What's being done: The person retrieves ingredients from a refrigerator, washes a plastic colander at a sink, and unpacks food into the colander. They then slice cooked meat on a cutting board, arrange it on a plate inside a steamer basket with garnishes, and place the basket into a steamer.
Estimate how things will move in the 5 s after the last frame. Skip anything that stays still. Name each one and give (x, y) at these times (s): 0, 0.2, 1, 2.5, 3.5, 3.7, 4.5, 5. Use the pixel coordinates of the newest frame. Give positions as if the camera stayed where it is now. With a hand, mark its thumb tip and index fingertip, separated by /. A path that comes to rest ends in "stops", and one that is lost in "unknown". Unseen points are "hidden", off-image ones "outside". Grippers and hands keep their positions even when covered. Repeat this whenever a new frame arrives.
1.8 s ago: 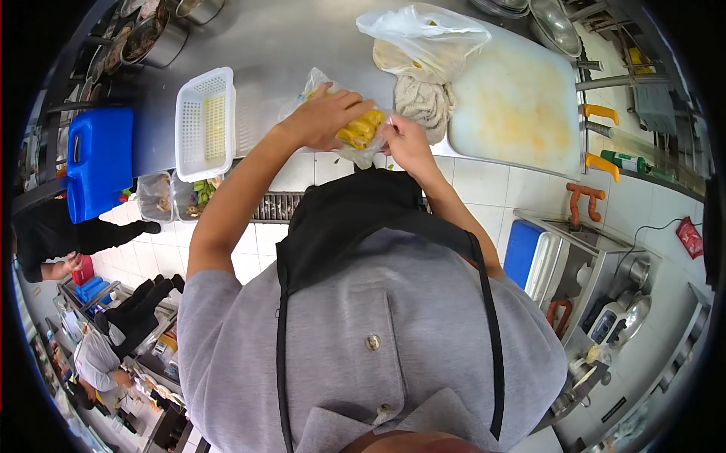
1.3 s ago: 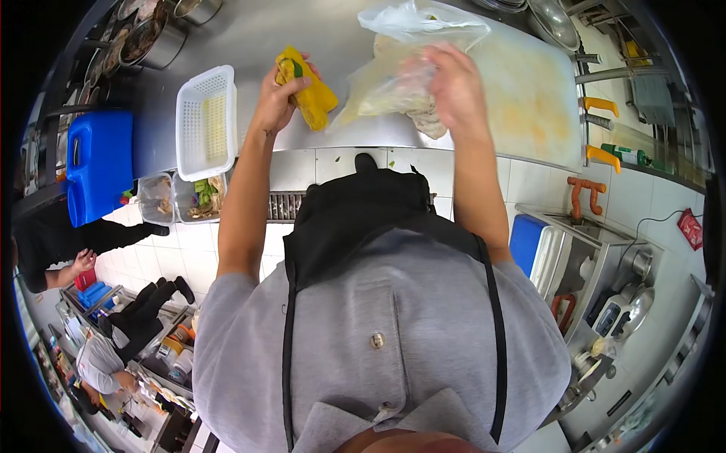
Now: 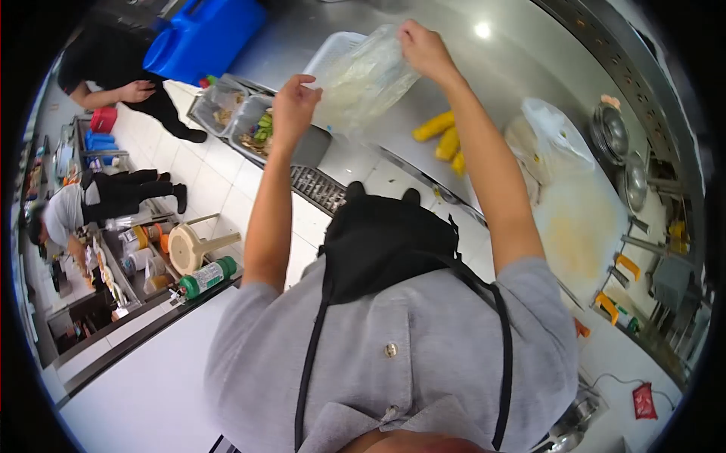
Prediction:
white plastic bag: (549, 138) (549, 138) (549, 138) (555, 140) (567, 125) (570, 124) (502, 87) (411, 65)
clear plastic bag: (363, 82) (341, 81) (343, 80) (347, 73) stops
left hand: (326, 93)/(322, 84) (306, 96)/(301, 85) (359, 107)/(332, 109) (534, 116)/(541, 118) (581, 92)/(579, 100) (586, 93)/(586, 104) (502, 34)/(486, 15) outside/(342, 11)
right hand: (403, 35)/(401, 36) (355, 34)/(354, 31) (364, 59)/(341, 59) (566, 146)/(560, 143) (555, 133)/(563, 125) (555, 129)/(576, 117) (526, 94)/(504, 66) (438, 65)/(414, 46)

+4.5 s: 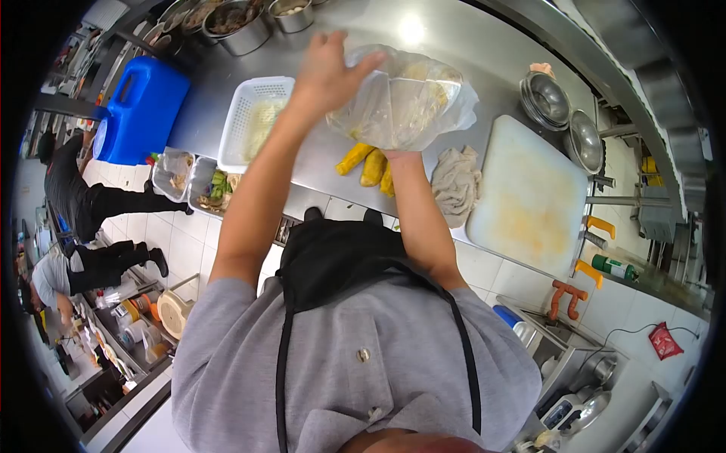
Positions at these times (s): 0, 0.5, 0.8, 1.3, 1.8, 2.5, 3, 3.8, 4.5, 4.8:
white plastic bag: (403, 100) (325, 108) (295, 98) (257, 94) (265, 110) (247, 65) (221, 77) (209, 188) stops
clump of yellow food rolls: hidden hidden hidden hidden hidden (242, 127) (242, 127) (245, 117) (255, 113) (258, 123)
left hand: (374, 52)/(356, 36) (234, 68)/(232, 80) (220, 93)/(213, 108) (168, 76)/(186, 87) (171, 79)/(184, 89) (162, 54)/(174, 57) (172, 84)/(165, 58) (187, 148)/(182, 143) (270, 147)/(238, 106) (274, 128)/(229, 100)
right hand: (429, 98)/(400, 77) (336, 98)/(311, 86) (309, 94)/(284, 83) (256, 85)/(237, 75) (278, 91)/(262, 87) (266, 27)/(264, 25) (155, 48)/(150, 40) (244, 109)/(278, 91) (249, 102)/(266, 80) (240, 99)/(257, 92)

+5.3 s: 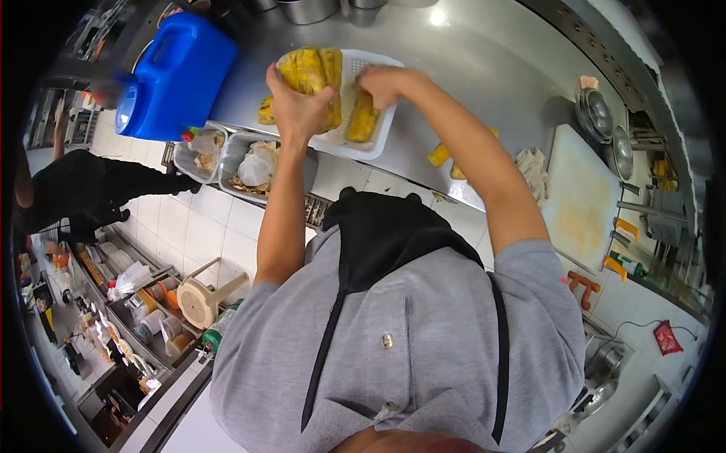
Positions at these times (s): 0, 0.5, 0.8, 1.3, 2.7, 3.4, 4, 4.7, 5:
white plastic colander: (354, 104) (380, 100) (384, 99) (387, 90) (387, 90) (387, 90) (408, 83) (410, 94) (405, 93)
yellow food roll: (439, 154) (439, 154) (439, 154) (439, 154) (439, 154) (439, 154) (439, 154) (454, 142) (451, 152)
clump of yellow food rolls: (311, 82) (281, 91) (287, 91) (375, 92) (399, 87) stops
yellow food roll: (363, 114) (375, 117) (376, 105) (456, 84) (392, 98) (422, 100) stops
pair of yellow food rolls: (267, 111) (267, 111) (267, 111) (267, 111) (298, 105) (355, 54) (408, 69) (399, 81) (392, 81)
left hand: (332, 88)/(274, 67) (299, 94)/(245, 80) (293, 89)/(253, 78) (386, 101)/(386, 62) (296, 94)/(305, 67) (343, 76)/(342, 60) (408, 108)/(385, 59) (396, 91)/(378, 74) (378, 83)/(366, 69)
right hand: (379, 103)/(366, 97) (402, 119)/(385, 113) (408, 103)/(388, 93) (479, 98)/(467, 76) (414, 85)/(402, 60) (482, 119)/(484, 99) (461, 141)/(503, 134) (449, 142)/(494, 124) (447, 143)/(483, 122)

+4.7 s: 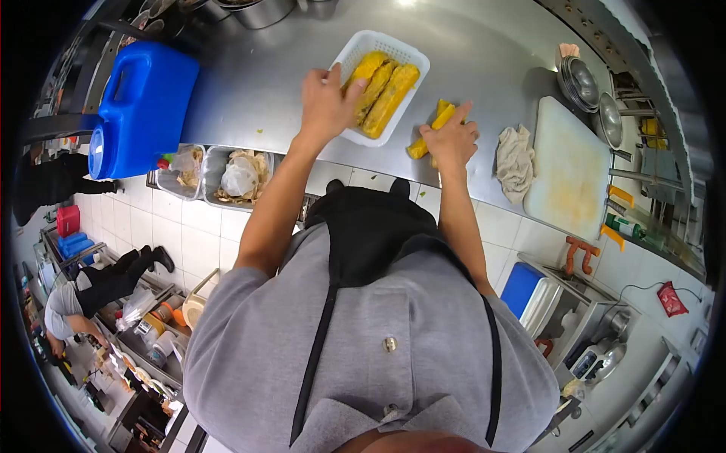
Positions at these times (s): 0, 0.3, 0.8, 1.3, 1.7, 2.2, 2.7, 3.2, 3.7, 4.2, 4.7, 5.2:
yellow food roll: (431, 130) (430, 141) (431, 142) (428, 138) (428, 148) (439, 139) (434, 114) (358, 74) (368, 69) (364, 67) (361, 70) (358, 69)
yellow food roll: (456, 152) (456, 152) (456, 152) (456, 152) (456, 152) (456, 152) (456, 152) (456, 152) (456, 152) (446, 156) (453, 137) (377, 76)
pair of yellow food rolls: (362, 77) (355, 79) (357, 76) (351, 64) (344, 68) stops
left hand: (361, 86)/(341, 71) (341, 82)/(327, 68) (357, 73)/(337, 51) (357, 80)/(336, 52) (360, 79)/(336, 54) (430, 159)/(422, 129) (421, 152)/(410, 129) (347, 98)/(332, 84) (361, 97)/(356, 71) (354, 91)/(344, 67) (351, 94)/(340, 69) (344, 96)/(334, 69)
right hand: (425, 130)/(471, 106) (424, 132)/(460, 104) (429, 133)/(459, 105) (425, 135)/(460, 106) (426, 136)/(458, 105) (435, 133)/(459, 115) (428, 94)/(441, 84) (365, 44)/(376, 44) (422, 134)/(440, 109) (424, 135)/(436, 114) (453, 118)/(460, 110) (390, 50)/(397, 37)

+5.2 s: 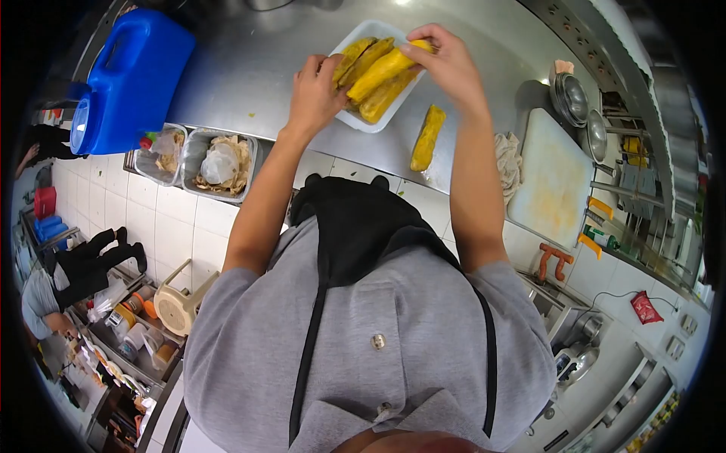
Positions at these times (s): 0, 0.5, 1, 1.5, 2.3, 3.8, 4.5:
white plastic colander: (373, 76) (373, 76) (373, 76) (371, 76) (357, 56) (213, 77) (219, 37)
beige cloth: (508, 165) (508, 165) (508, 165) (508, 165) (415, 127) (356, 136) (426, 139)
yellow food roll: (428, 138) (424, 141) (425, 114) (374, 72) hidden hidden hidden
left hand: (347, 86)/(342, 58) (345, 87)/(340, 59) (324, 88)/(312, 65) (335, 96)/(326, 72) (328, 80)/(331, 80) (187, 116)/(192, 114) (214, 176)/(219, 173)
right hand: (405, 45)/(411, 34) (419, 121)/(441, 110) (442, 98)/(450, 90) (420, 57)/(435, 55) (377, 144)/(381, 116) (356, 168)/(340, 137) (414, 148)/(437, 134)

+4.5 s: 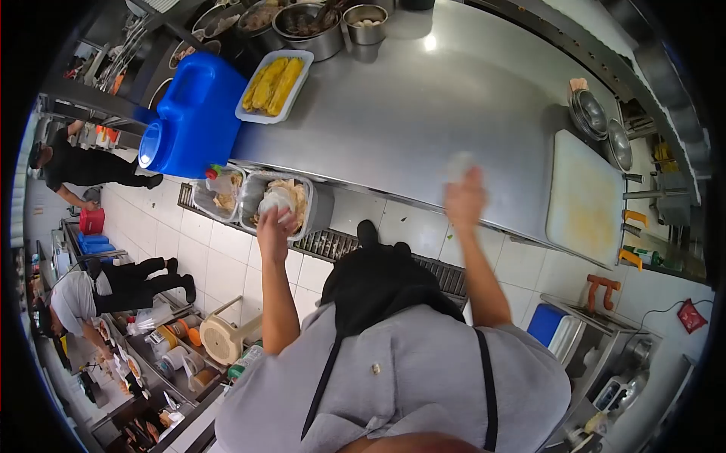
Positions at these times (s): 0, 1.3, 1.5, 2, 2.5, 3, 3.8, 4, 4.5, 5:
beige cloth: (463, 172) (291, 151) stops
white paper towel: hidden hidden hidden (133, 136) (169, 277) (175, 263) (211, 250) (221, 241) (225, 255) (224, 247)
left hand: (275, 207)/(279, 206) (230, 238)/(223, 233) (235, 226)/(224, 220) (166, 225)/(167, 209) (169, 274)/(167, 251) (174, 263)/(180, 237) (207, 247)/(220, 240) (214, 247)/(226, 243) (214, 249)/(224, 251) (214, 247)/(225, 249)

